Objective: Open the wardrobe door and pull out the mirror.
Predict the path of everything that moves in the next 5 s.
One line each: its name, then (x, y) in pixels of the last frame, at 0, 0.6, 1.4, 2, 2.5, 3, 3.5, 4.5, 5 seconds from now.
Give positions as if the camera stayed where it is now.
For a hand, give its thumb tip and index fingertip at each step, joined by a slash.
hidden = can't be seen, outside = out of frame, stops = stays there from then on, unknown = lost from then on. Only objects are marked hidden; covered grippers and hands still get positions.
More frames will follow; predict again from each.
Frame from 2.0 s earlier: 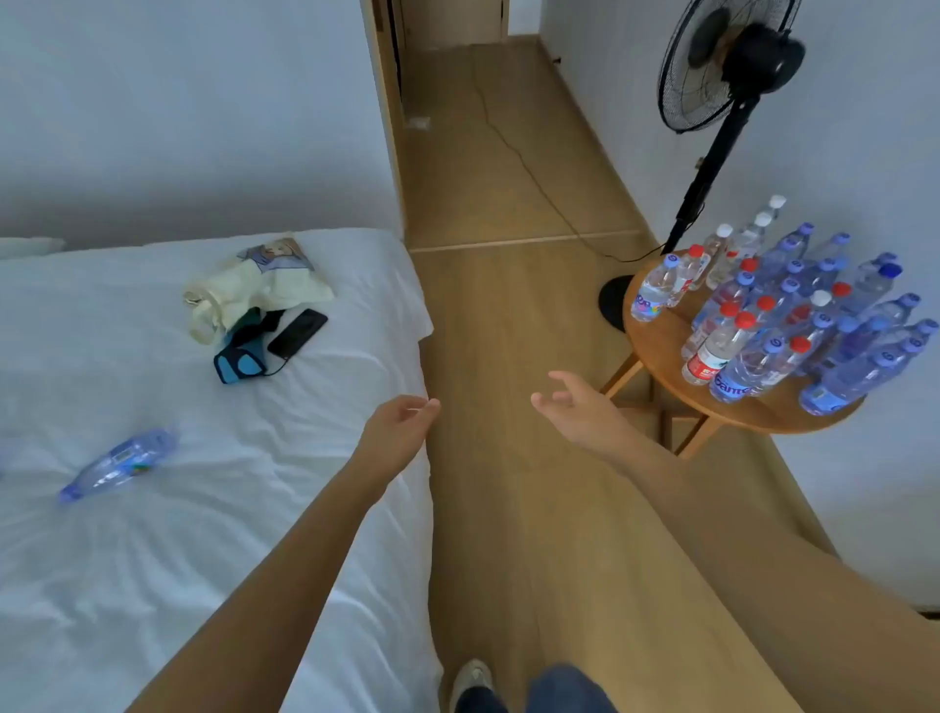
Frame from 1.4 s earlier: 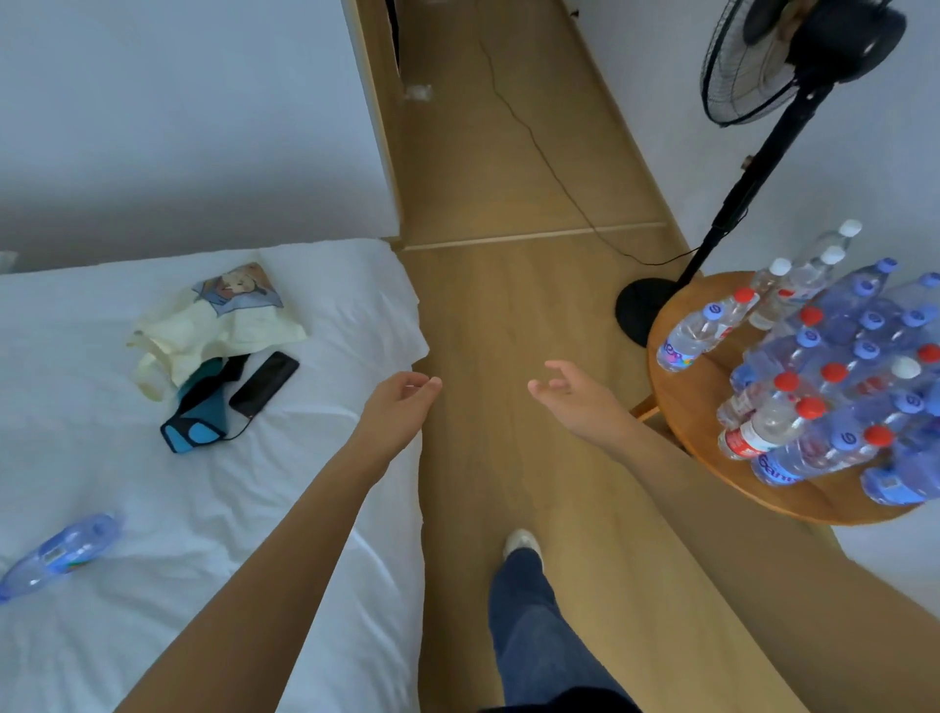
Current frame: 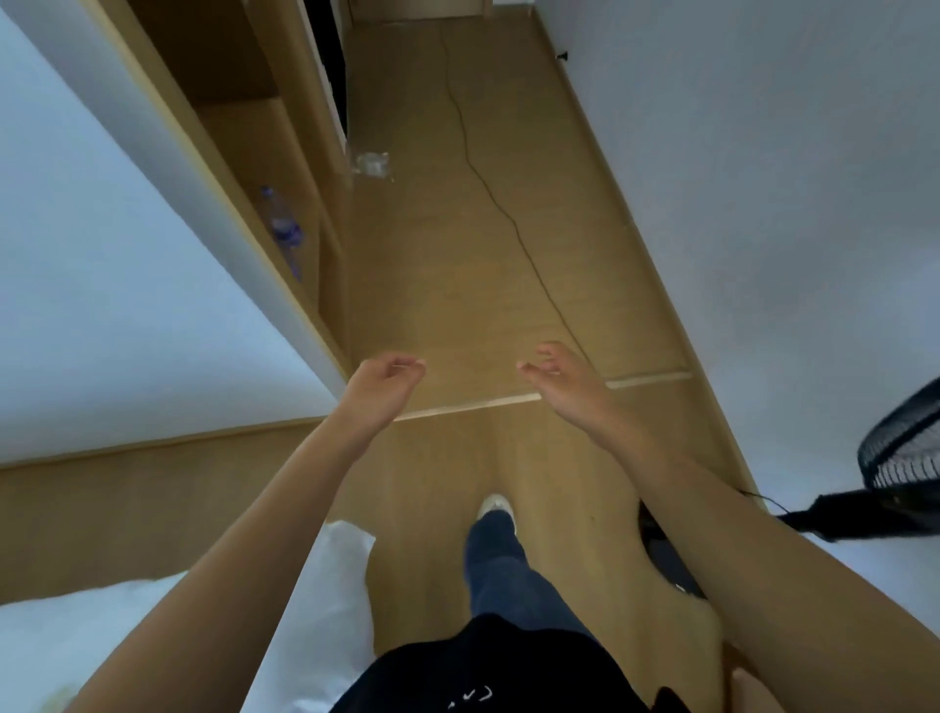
full-length framed mirror: hidden (217, 20) (217, 20) (217, 20) (217, 20) (217, 20) (217, 20) outside outside
left hand: (424, 355)/(426, 359) (441, 129)/(443, 133) outside outside outside outside outside outside outside
right hand: (519, 357)/(531, 344) (510, 128)/(518, 132) outside outside outside outside outside outside outside

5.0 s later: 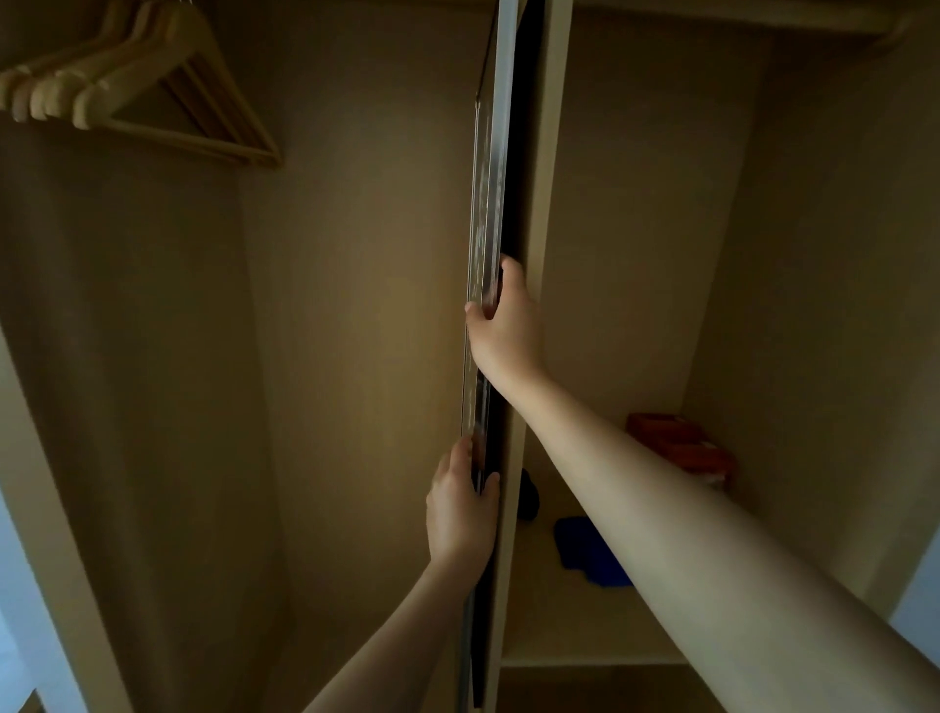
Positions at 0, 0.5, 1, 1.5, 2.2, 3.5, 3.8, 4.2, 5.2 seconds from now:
full-length framed mirror: (482, 360) (480, 357) (486, 359) (489, 360) (479, 384) (478, 423) (480, 422) (483, 418) (463, 426)
left hand: (488, 470)/(465, 426) (483, 476)/(469, 439) (484, 501)/(474, 462) (490, 543)/(475, 495) (521, 630)/(492, 567) outside/(507, 667) outside/(508, 669) outside/(511, 666) outside/(617, 636)
right hand: (476, 302)/(498, 257) (483, 310)/(501, 260) (484, 316)/(512, 263) (492, 333)/(525, 270) (534, 375)/(569, 284) (571, 446)/(619, 305) (578, 448)/(632, 301) (577, 444)/(632, 308) (731, 422)/(739, 309)

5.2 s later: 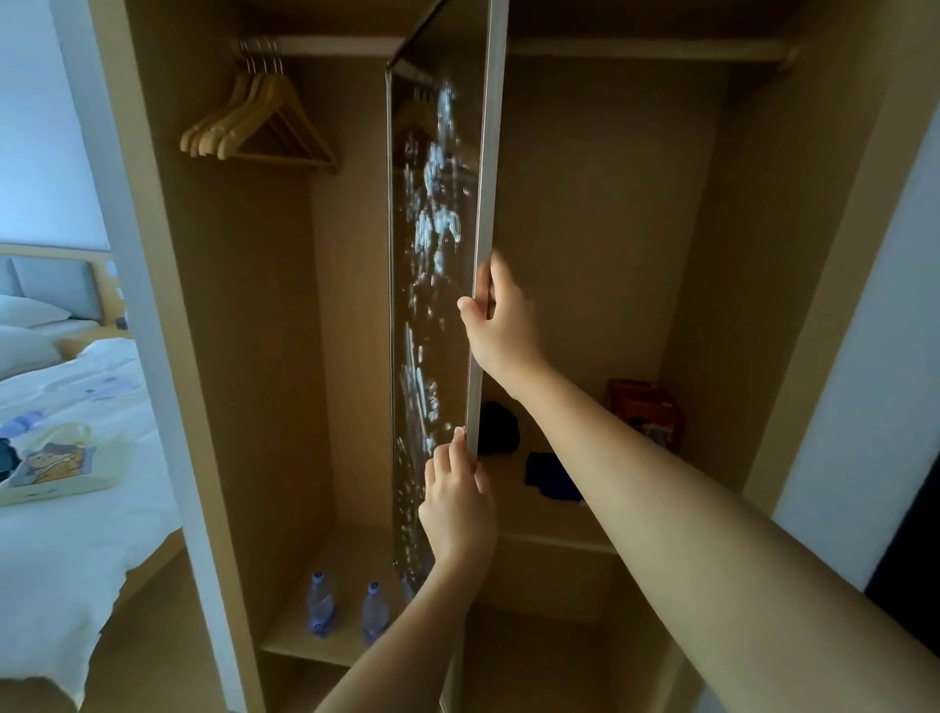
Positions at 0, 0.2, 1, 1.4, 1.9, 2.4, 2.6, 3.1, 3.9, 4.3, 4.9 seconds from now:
full-length framed mirror: (436, 353) (440, 347) (472, 348) (485, 356) (499, 352) (505, 336) (502, 329) (526, 333) (466, 339) (444, 340) (417, 333)
left hand: (473, 461)/(453, 423) (485, 459)/(465, 418) (527, 451)/(503, 414) (529, 452)/(501, 417) (544, 440)/(520, 409) (551, 423)/(531, 395) (551, 419)/(533, 393) (540, 409)/(515, 393) (434, 445)/(413, 403) (407, 373)/(393, 331) (392, 360)/(389, 296)
right hand: (468, 295)/(494, 250) (483, 297)/(508, 253) (519, 293)/(535, 254) (523, 295)/(531, 258) (541, 293)/(539, 258) (555, 289)/(546, 256) (551, 286)/(542, 254) (553, 295)/(559, 249) (474, 401)/(470, 345) (459, 355)/(457, 304) (453, 365)/(463, 302)

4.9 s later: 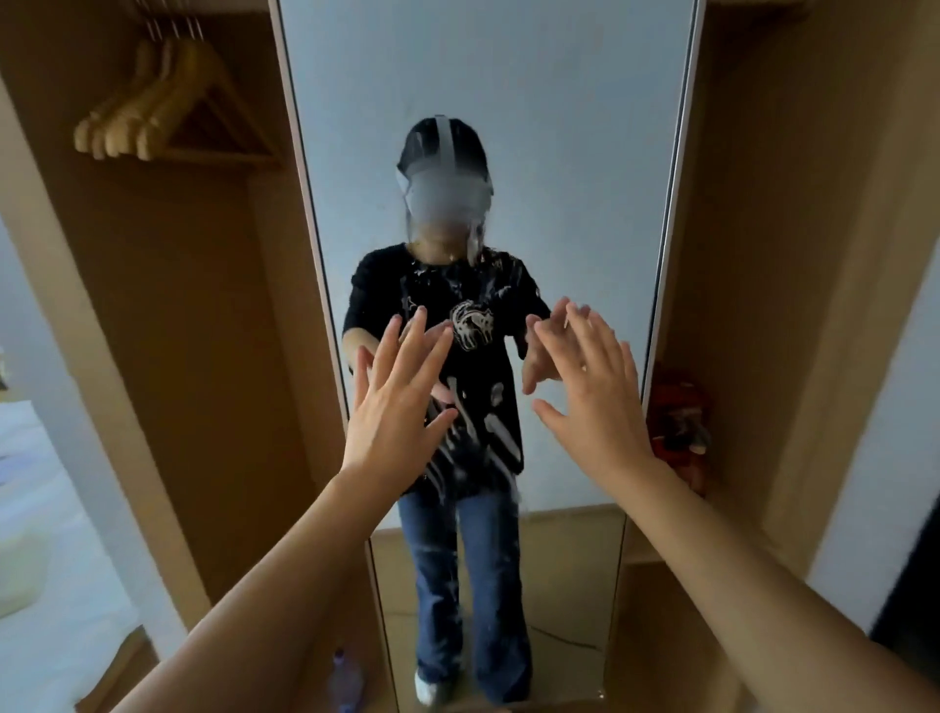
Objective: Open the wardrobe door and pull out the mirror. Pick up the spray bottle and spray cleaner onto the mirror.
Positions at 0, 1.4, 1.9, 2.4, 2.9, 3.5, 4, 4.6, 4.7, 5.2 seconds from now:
full-length framed mirror: (488, 368) (487, 346) (486, 338) (484, 337) (481, 367) stops
left hand: (453, 407)/(442, 324) (442, 378)/(444, 312) (441, 380)/(442, 312) (445, 363)/(436, 297) (418, 335)/(399, 274) (585, 414)/(567, 355) (734, 487)/(704, 437) (694, 483)/(672, 451) (692, 485)/(669, 455) (683, 478)/(658, 455)
right hand: (533, 399)/(542, 318) (532, 375)/(529, 305) (530, 373)/(528, 306) (533, 355)/(534, 291) (529, 340)/(537, 263) (654, 407)/(670, 339) (795, 488)/(810, 433) (720, 478)/(737, 440) (716, 476)/(734, 441) (687, 459)/(695, 436)

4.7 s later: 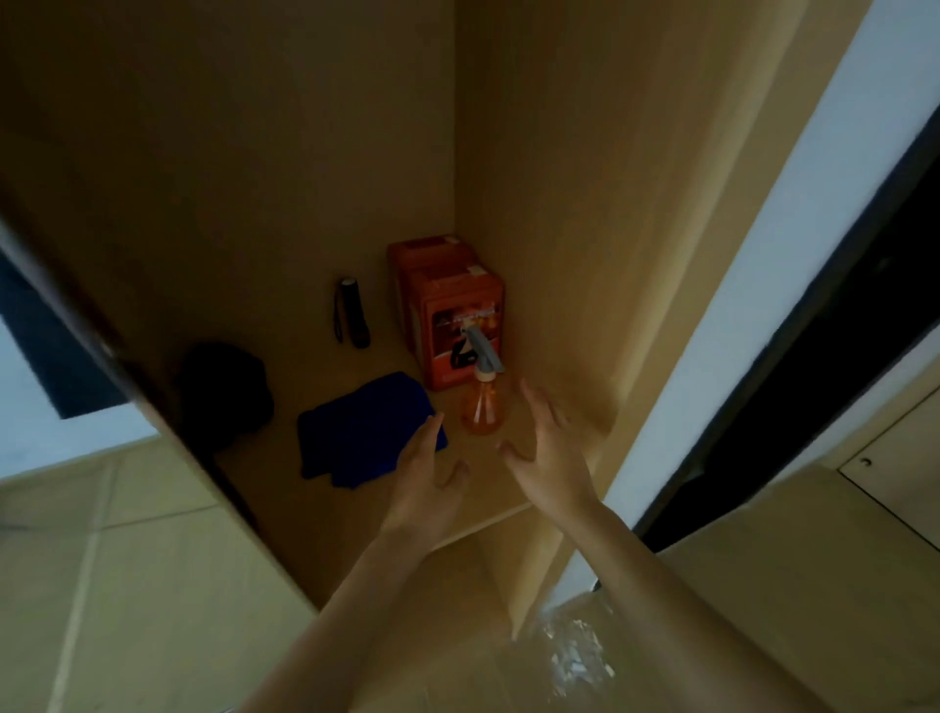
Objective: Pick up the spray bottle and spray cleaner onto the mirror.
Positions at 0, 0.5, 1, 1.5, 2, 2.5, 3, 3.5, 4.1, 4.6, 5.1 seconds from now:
orange spray bottle with grey trigger: (483, 390) (483, 390) (480, 367) (483, 373) (480, 391) (444, 593) outside hidden hidden hidden hidden
left hand: (464, 457)/(436, 407) (466, 422)/(436, 388) (487, 413)/(470, 385) (496, 420)/(481, 393) (510, 436)/(469, 397) (501, 620)/(464, 543) outside outside unknown
right hand: (497, 438)/(523, 375) (472, 392)/(484, 354) (459, 373)/(474, 331) (462, 361)/(458, 349) (446, 367)/(446, 347) (396, 528)/(394, 458) outside/(272, 683) unknown

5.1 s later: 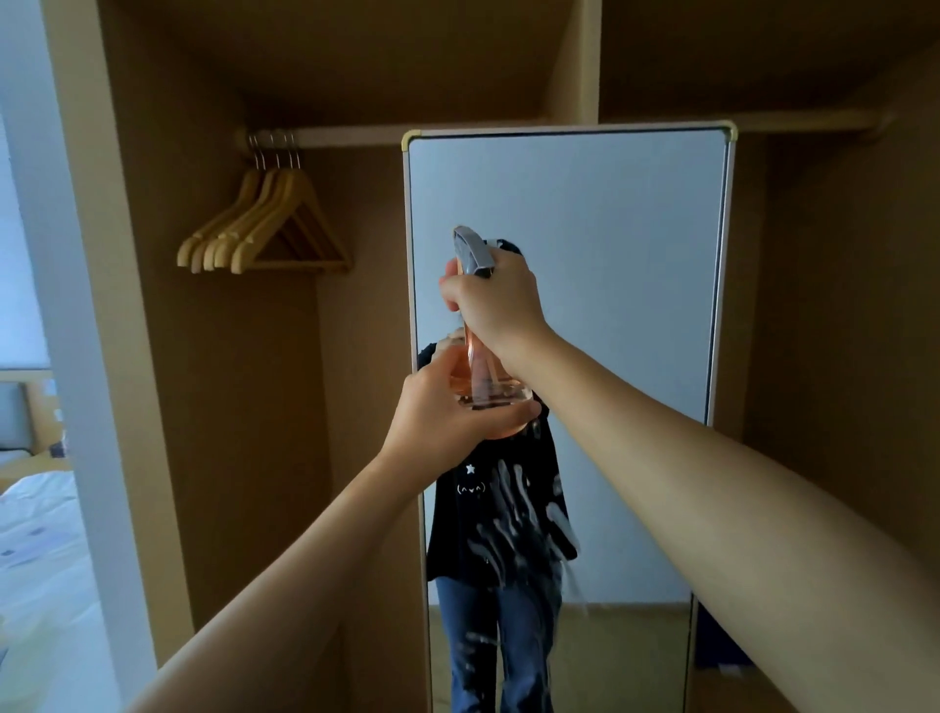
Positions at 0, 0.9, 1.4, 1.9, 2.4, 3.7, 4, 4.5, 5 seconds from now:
orange spray bottle with grey trigger: (485, 335) (527, 349) (549, 354) (595, 356) (637, 357) (737, 373) (740, 389) (720, 450) (705, 470)
left hand: (534, 409)/(500, 364) (575, 422)/(539, 383) (596, 429)/(560, 394) (644, 431)/(609, 391) (688, 437)/(648, 399) (790, 461)/(738, 402) (795, 479)/(750, 425) (787, 547)/(731, 482) (775, 565)/(710, 495)
right hand: (453, 292)/(450, 290) (506, 298)/(515, 303) (532, 302)/(528, 304) (570, 297)/(564, 297) (618, 300)/(608, 300) (704, 312)/(712, 301) (707, 329)/(712, 320) (684, 390)/(679, 381) (663, 409)/(660, 405)

